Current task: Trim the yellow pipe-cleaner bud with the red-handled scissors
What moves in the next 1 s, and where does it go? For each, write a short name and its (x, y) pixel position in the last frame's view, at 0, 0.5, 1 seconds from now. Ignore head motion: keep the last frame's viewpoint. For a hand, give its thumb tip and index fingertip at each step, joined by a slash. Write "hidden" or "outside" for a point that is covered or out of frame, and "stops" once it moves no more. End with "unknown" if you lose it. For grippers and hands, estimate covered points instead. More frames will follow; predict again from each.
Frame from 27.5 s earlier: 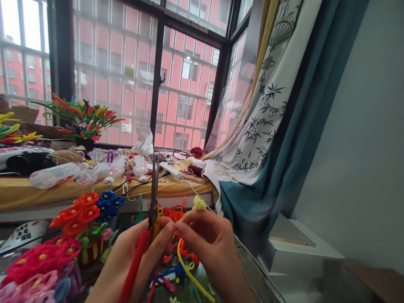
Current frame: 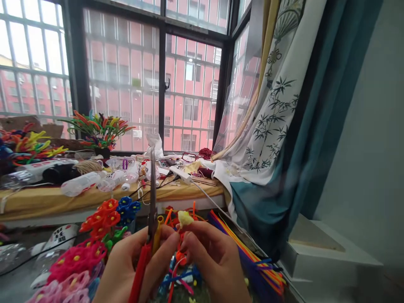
red-handled scissors: (151, 229) (151, 231) (158, 242)
yellow pipe-cleaner bud: (185, 219) (221, 217) (223, 222)
left hand: (183, 227)/(173, 251) (180, 233)/(171, 267) (193, 242)/(184, 274)
right hand: (183, 230)/(174, 229) (207, 226)/(204, 228) (208, 234)/(208, 232)

